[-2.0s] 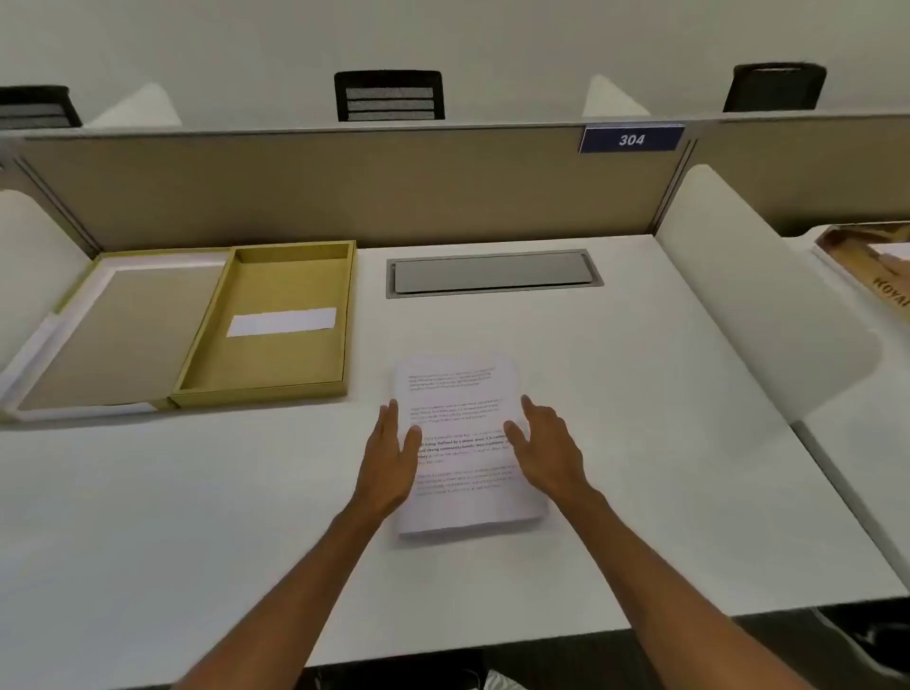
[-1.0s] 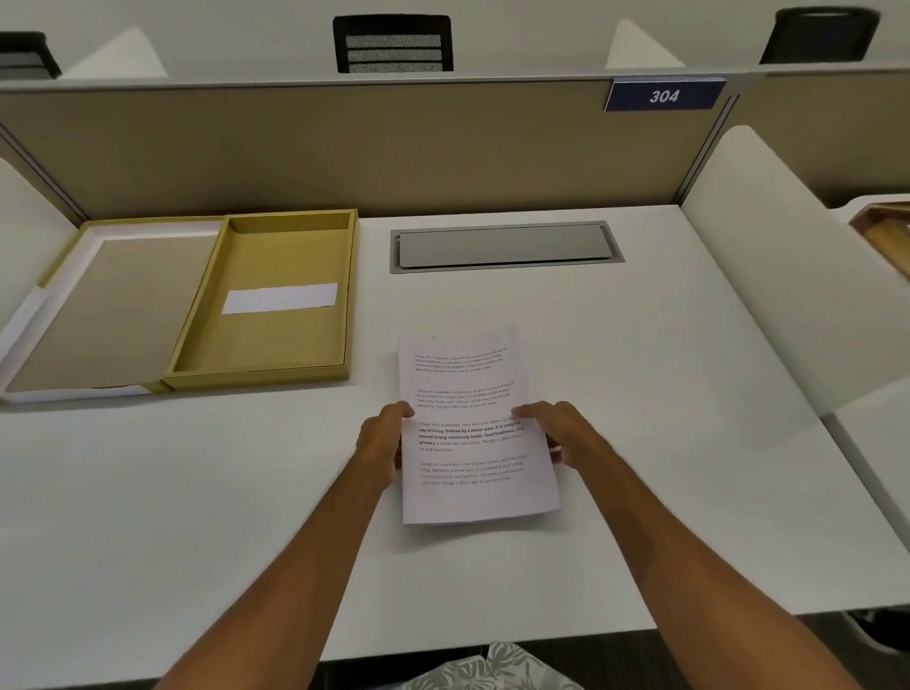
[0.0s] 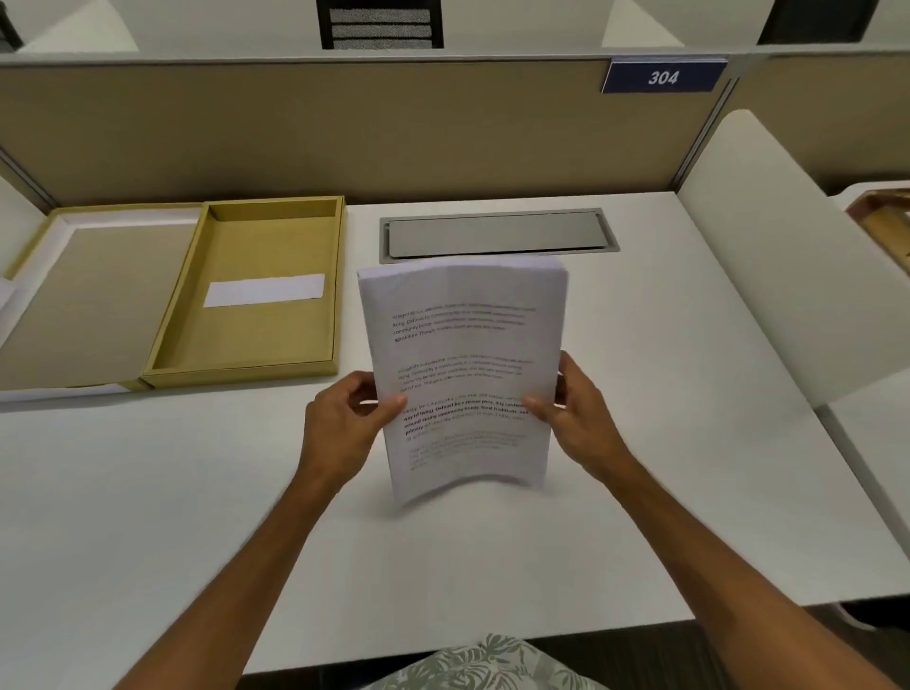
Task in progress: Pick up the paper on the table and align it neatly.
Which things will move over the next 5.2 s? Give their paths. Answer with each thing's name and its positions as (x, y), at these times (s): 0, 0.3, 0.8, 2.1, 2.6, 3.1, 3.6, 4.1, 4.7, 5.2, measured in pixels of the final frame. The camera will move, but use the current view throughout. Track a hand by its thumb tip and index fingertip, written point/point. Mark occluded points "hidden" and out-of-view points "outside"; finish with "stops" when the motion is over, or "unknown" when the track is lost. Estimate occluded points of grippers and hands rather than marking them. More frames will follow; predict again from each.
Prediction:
left hand: (404, 397)/(393, 381) (395, 410)/(385, 386) (394, 416)/(391, 390) (358, 307)/(377, 337) (358, 305)/(375, 330) (358, 304)/(375, 328) (409, 358)/(399, 325) (407, 358)/(407, 328) (421, 360)/(405, 323) (403, 391)/(394, 352)
right hand: (524, 399)/(528, 366) (528, 408)/(526, 369) (534, 409)/(527, 375) (565, 298)/(550, 310) (556, 306)/(542, 309) (531, 337)/(543, 305) (515, 361)/(512, 319) (514, 350)/(508, 311) (505, 360)/(502, 319) (522, 379)/(520, 331)

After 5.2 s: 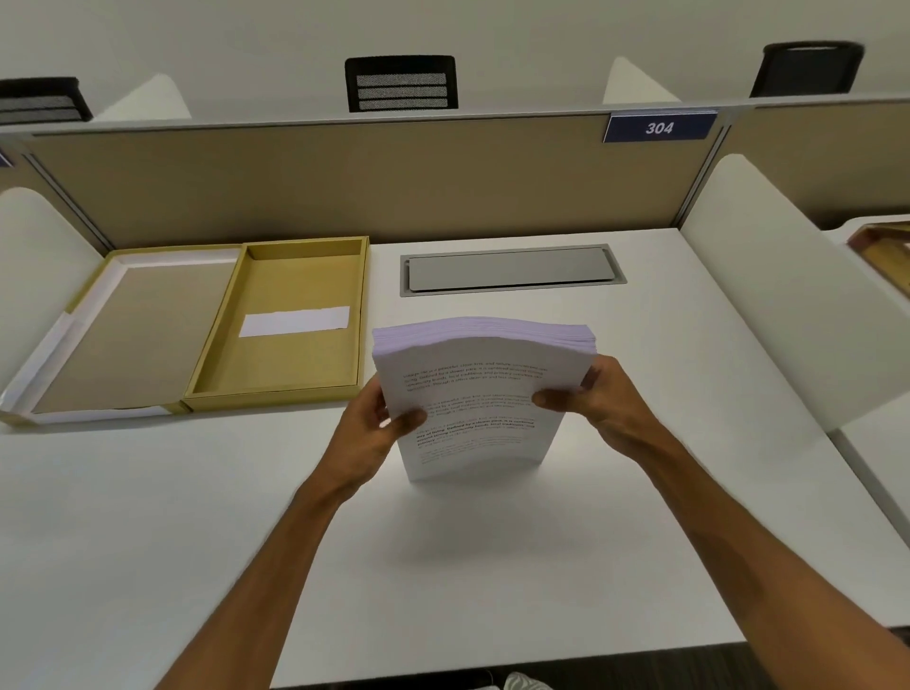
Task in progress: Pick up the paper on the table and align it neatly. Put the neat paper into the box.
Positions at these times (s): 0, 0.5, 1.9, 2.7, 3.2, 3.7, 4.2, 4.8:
stack of printed paper: (481, 400) (483, 406) (478, 412) (363, 379) (269, 335) (271, 299) (292, 311) (288, 311)
left hand: (425, 409)/(417, 373) (414, 419)/(409, 391) (402, 450)/(403, 427) (291, 394)/(293, 377) (201, 336)/(204, 331) (218, 299)/(224, 304) (243, 309)/(241, 308) (257, 306)/(250, 308)
right hand: (535, 396)/(532, 353) (541, 397)/(542, 366) (543, 426)/(538, 392) (430, 372)/(427, 351) (328, 331)/(329, 317) (314, 290)/(315, 285) (332, 300)/(342, 303) (327, 295)/(337, 299)

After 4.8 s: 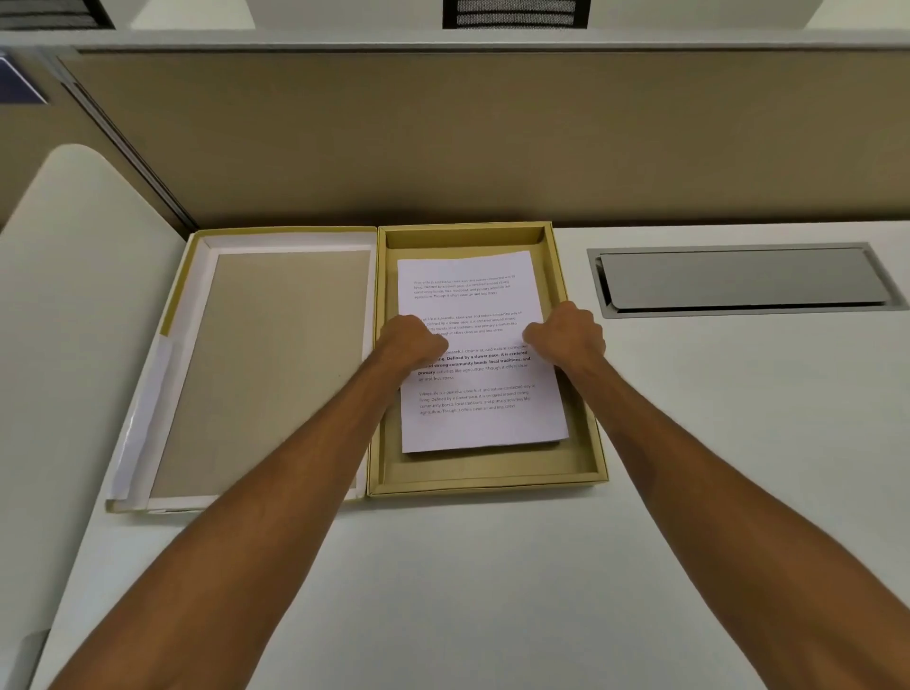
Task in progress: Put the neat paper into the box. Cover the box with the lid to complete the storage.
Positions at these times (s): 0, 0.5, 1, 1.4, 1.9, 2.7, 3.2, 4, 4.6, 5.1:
left hand: (435, 342)/(424, 344) (435, 325)/(420, 330) (434, 314)/(422, 322) (459, 324)/(430, 317) (472, 452)/(425, 344) (480, 448)/(423, 340) (471, 370)/(417, 324) (456, 361)/(416, 331) (340, 489)/(339, 489) (323, 491)/(305, 492)
right hand: (529, 327)/(544, 333) (525, 323)/(540, 335) (525, 319)/(541, 329) (518, 313)/(535, 317) (448, 261)/(467, 255) (449, 256)/(464, 257) (521, 350)/(544, 327) (523, 368)/(548, 348) (424, 525)/(441, 462) (418, 543)/(437, 489)

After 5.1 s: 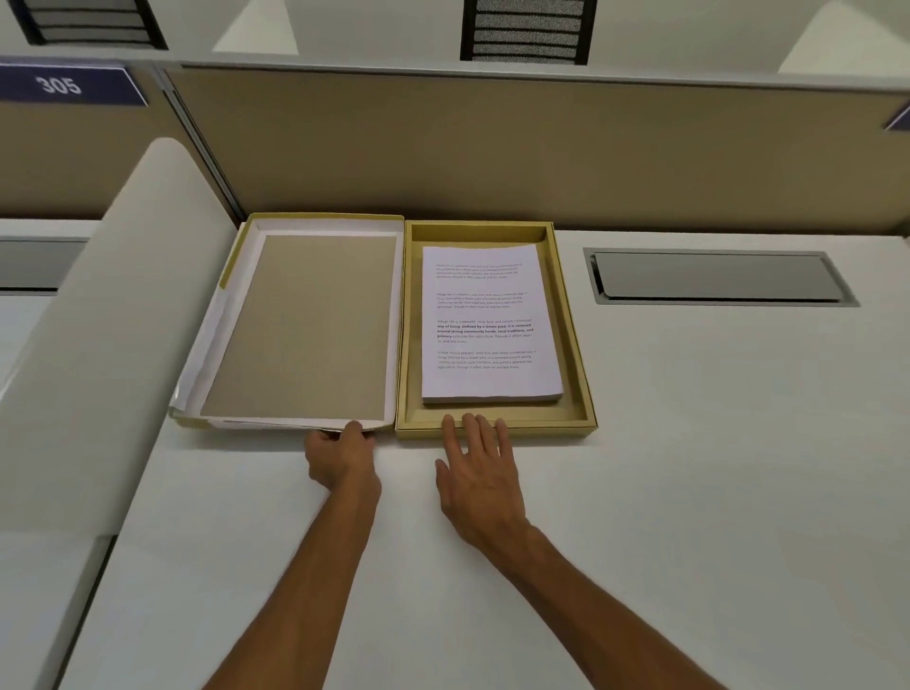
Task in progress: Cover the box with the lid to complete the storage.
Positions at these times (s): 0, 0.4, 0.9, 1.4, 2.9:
yellow hinged box lid: (300, 322) (286, 302) (415, 256) (484, 314) (487, 321)
left hand: (357, 425)/(341, 426) (364, 421)/(329, 419) (422, 418)/(381, 397) (454, 451)/(428, 405) (463, 372)/(433, 333)
right hand: (436, 472)/(452, 430) (433, 461)/(448, 417) (438, 460)/(455, 419) (517, 414)/(558, 392) (556, 362)/(569, 337)

